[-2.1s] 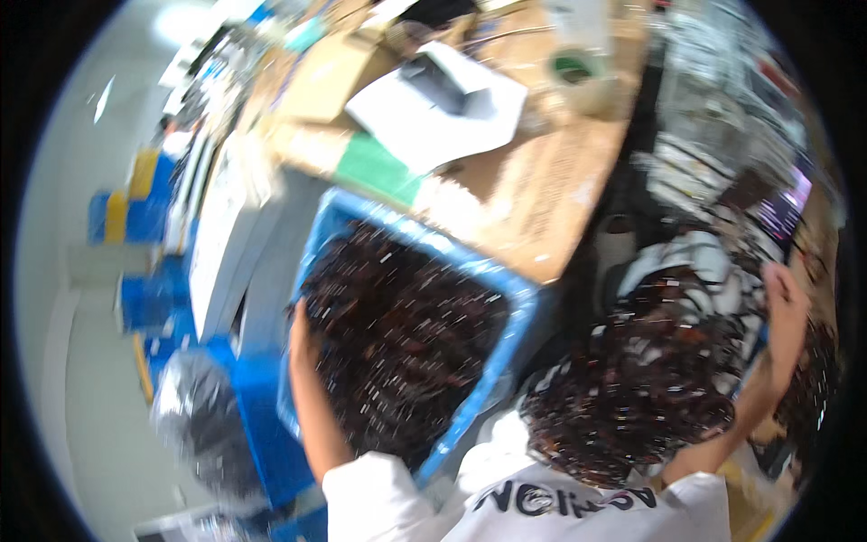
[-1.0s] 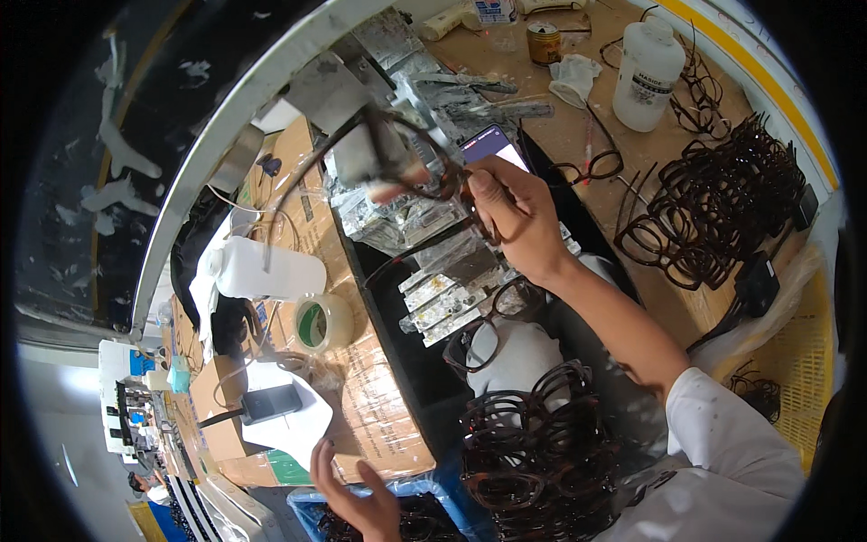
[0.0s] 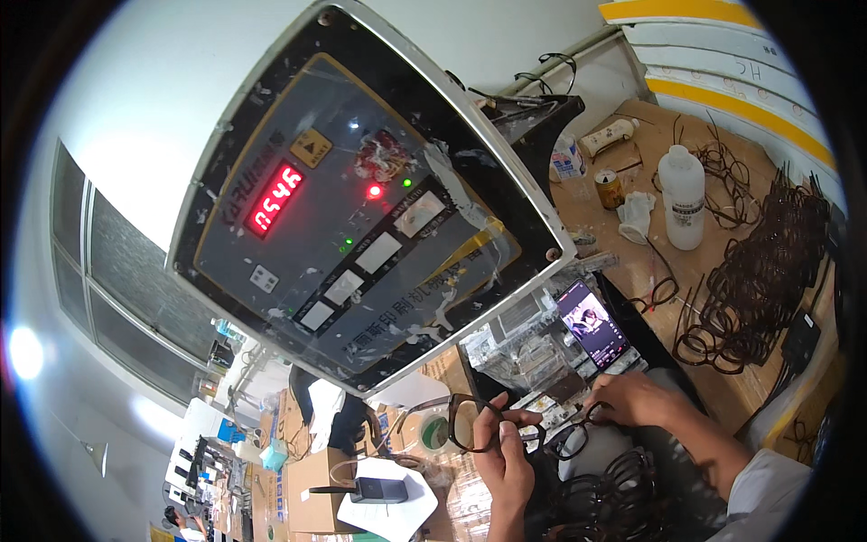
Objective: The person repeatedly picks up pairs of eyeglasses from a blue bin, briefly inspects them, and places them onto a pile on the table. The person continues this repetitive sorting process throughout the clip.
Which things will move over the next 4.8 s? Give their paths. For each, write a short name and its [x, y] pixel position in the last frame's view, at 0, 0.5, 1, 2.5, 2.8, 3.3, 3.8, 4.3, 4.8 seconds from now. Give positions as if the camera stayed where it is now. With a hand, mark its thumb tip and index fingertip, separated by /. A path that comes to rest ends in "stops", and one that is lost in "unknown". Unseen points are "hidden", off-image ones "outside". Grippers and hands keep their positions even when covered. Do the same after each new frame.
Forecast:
tortoiseshell eyeglass frame: [490, 427] [467, 439] [463, 443] hidden hidden hidden hidden hidden hidden
tortoiseshell eyeglass frame: [572, 434] [608, 444] [543, 303] hidden hidden hidden hidden hidden hidden
stack of tortoiseshell eyeglass frames: hidden hidden hidden [480, 430] [478, 428] [475, 438] [487, 434] [467, 440] [460, 439]
tortoiseshell eyeglass frame: hidden hidden hidden [602, 471] [675, 305] [548, 303] [505, 443] hidden hidden
tortoiseshell eyeglass frame: hidden hidden hidden hidden [593, 461] [593, 461] [594, 456] [595, 450] [544, 309]
left hand: [505, 424]/[504, 399] [480, 437]/[477, 414] [468, 435]/[469, 414] [492, 421]/[475, 401] [488, 419]/[480, 400] [442, 448]/[469, 408] [502, 451]/[488, 398] [483, 425]/[456, 401] [467, 426]/[454, 407]
right hand: [598, 421]/[594, 409] [626, 415]/[621, 408] [560, 330]/[569, 346] [621, 467]/[636, 457] [665, 317]/[651, 319] [564, 318]/[556, 329] [571, 420]/[569, 408] [619, 426]/[617, 417] [563, 324]/[552, 329]

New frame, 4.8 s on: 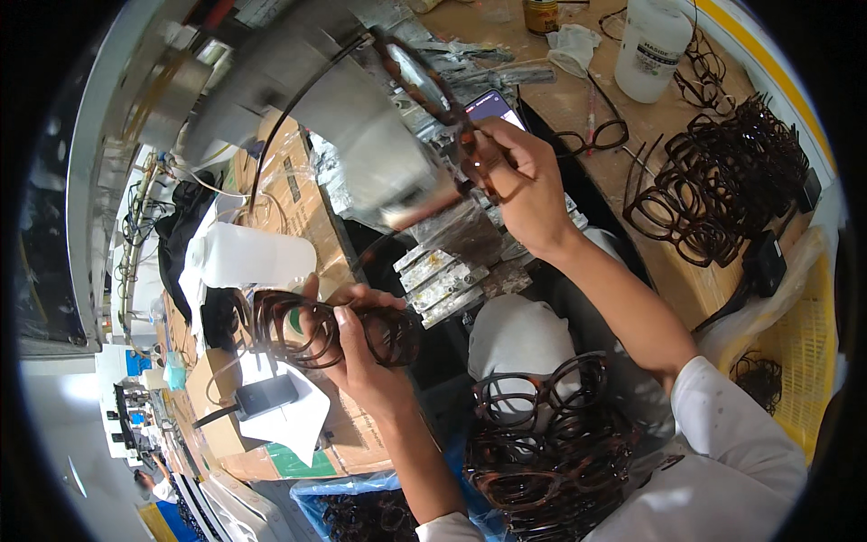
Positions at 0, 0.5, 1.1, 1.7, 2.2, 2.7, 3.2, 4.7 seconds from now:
stack of tortoiseshell eyeglass frames: [329, 332] [362, 346] [326, 338] [342, 340] [326, 366] [305, 497] outside outside
tortoiseshell eyeglass frame: [444, 119] [400, 359] hidden hidden hidden hidden hidden hidden
tortoiseshell eyeglass frame: [542, 389] [542, 389] [622, 289] [440, 121] [402, 356] hidden hidden hidden
left hand: [334, 312]/[315, 282] [437, 321]/[338, 274] [335, 310]/[295, 286] [284, 373]/[305, 283] [310, 437]/[311, 284] [357, 477]/[310, 472] outside outside
right hand: [474, 147]/[456, 155] [493, 331]/[486, 307] [627, 251]/[618, 239] [480, 140]/[458, 146] [474, 304]/[475, 291] [544, 293]/[539, 272] [572, 285]/[577, 268] [572, 301]/[583, 287]

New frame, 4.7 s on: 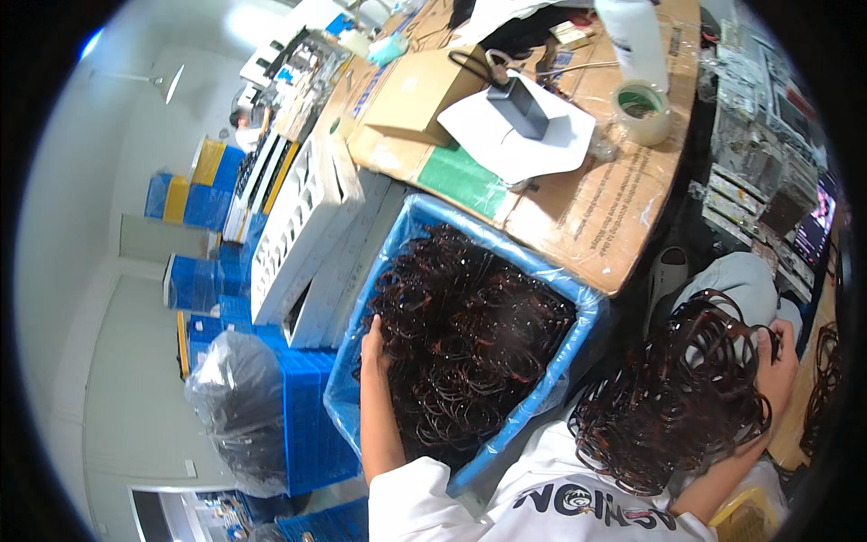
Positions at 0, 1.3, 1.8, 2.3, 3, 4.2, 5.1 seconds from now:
tortoiseshell eyeglass frame: hidden [741, 330] [774, 331] [750, 322] [748, 317] [746, 309] [747, 321]
left hand: [376, 317]/[389, 317] [739, 398]/[749, 351] [744, 385]/[753, 342] [751, 387]/[757, 345] unknown
right hand: [762, 327]/[770, 330] [753, 344]/[761, 352] [792, 351]/[788, 349] [768, 333]/[768, 338] [766, 334]/[766, 340] [781, 333]/[777, 339] [771, 339]/[769, 345]

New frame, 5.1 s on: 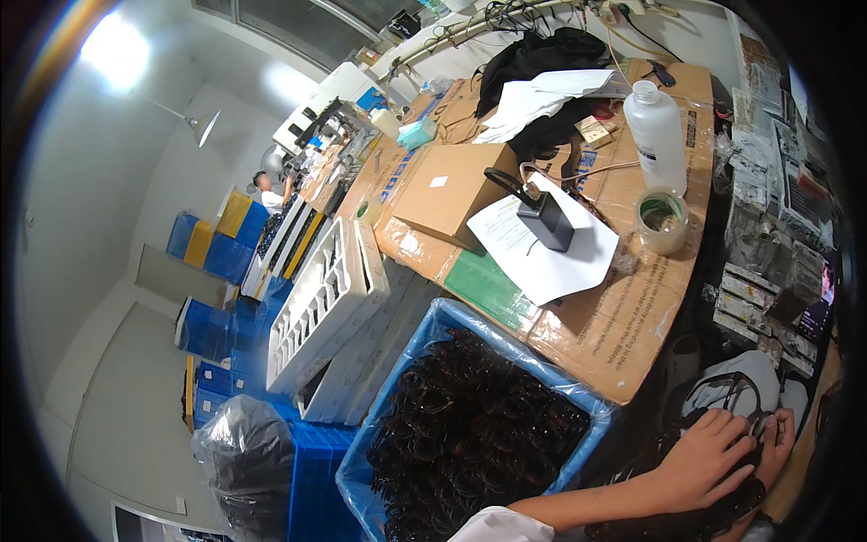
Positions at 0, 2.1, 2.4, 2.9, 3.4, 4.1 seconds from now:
tortoiseshell eyeglass frame: [748, 409] [831, 242] [824, 233] [826, 314] [767, 368] [756, 332]
left hand: [741, 468]/[746, 439] [719, 461]/[727, 426] [729, 452]/[730, 409] [747, 391]/[747, 361] [763, 410]/[781, 351] [746, 363]/[750, 322]

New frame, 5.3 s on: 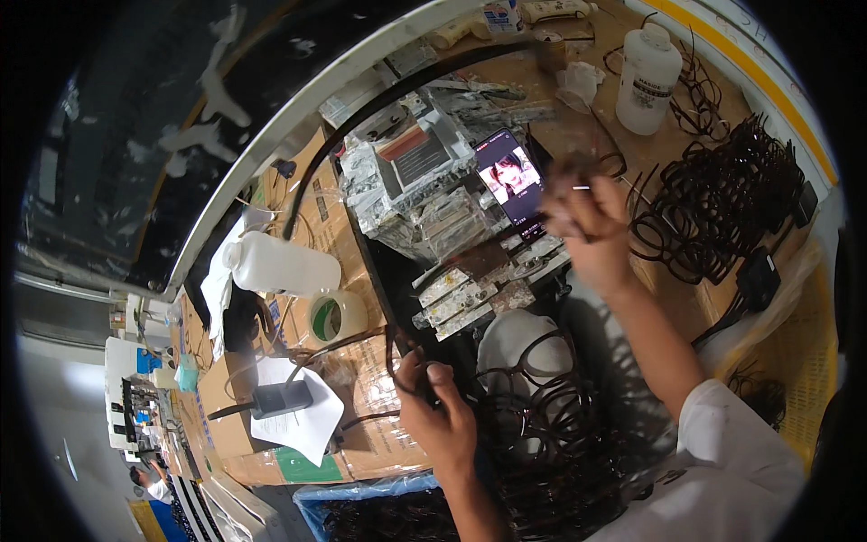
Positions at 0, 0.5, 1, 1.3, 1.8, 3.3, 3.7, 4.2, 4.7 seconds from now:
tortoiseshell eyeglass frame: [413, 373] [375, 366] hidden hidden hidden hidden hidden hidden hidden
tortoiseshell eyeglass frame: [569, 149] [464, 157] [422, 381] hidden hidden hidden hidden hidden hidden
stack of tortoiseshell eyeglass frames: hidden hidden [390, 358] [344, 385] [365, 374] [354, 383] [360, 367] [375, 368] [397, 360]
tortoiseshell eyeglass frame: [522, 373] [522, 373] [522, 373] [527, 350] [473, 152] hidden hidden hidden hidden
tortoiseshell eyeglass frame: hidden hidden hidden hidden hidden [536, 405] [489, 145] [459, 164] [434, 366]
left hand: [438, 367]/[420, 355] [365, 384]/[372, 334] [462, 345]/[385, 299] [331, 380]/[311, 335] [327, 413]/[353, 325] [360, 367]/[327, 330] [389, 350]/[347, 324] [319, 406]/[343, 327] [452, 345]/[366, 305]
right hand: [579, 176]/[553, 186] [500, 170]/[481, 191] [535, 326]/[531, 306] [562, 323]/[566, 305] [488, 174]/[477, 189] [574, 380]/[577, 364] [520, 170]/[499, 172] [498, 187]/[484, 185] [528, 344]/[524, 312]

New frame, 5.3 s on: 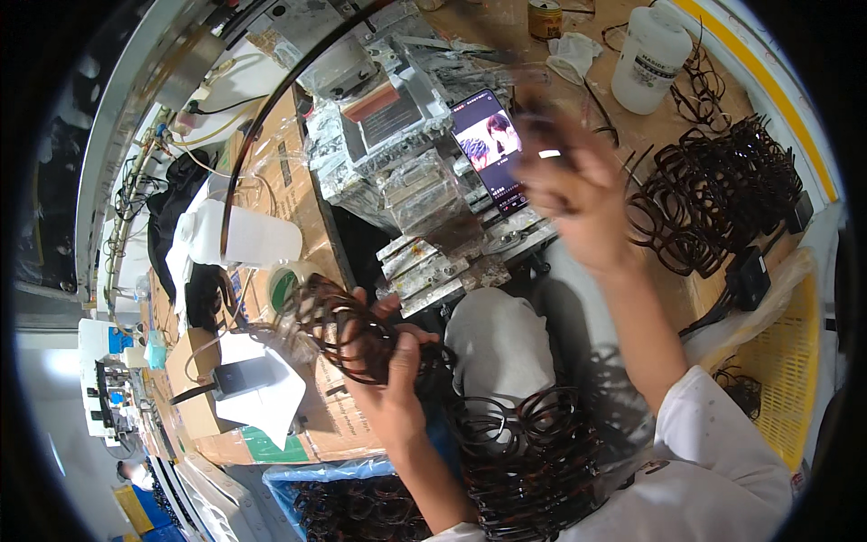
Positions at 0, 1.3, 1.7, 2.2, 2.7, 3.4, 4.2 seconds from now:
stack of tortoiseshell eyeglass frames: [363, 339] [345, 394] outside outside hidden hidden hidden
tortoiseshell eyeglass frame: [528, 108] [409, 390] hidden hidden hidden hidden hidden
tortoiseshell eyeglass frame: hidden hidden [530, 368] [534, 356] [542, 375] [446, 92] [350, 315]
left hand: [407, 337]/[356, 297] [430, 386]/[328, 329] outside/[315, 530] outside outside [375, 465]/[331, 447] [361, 297]/[376, 213]
right hand: [528, 143]/[507, 151] [497, 365]/[481, 345] [559, 362]/[558, 344] [563, 348]/[567, 339] [565, 363]/[569, 355] [490, 128]/[480, 148] [505, 351]/[512, 307]

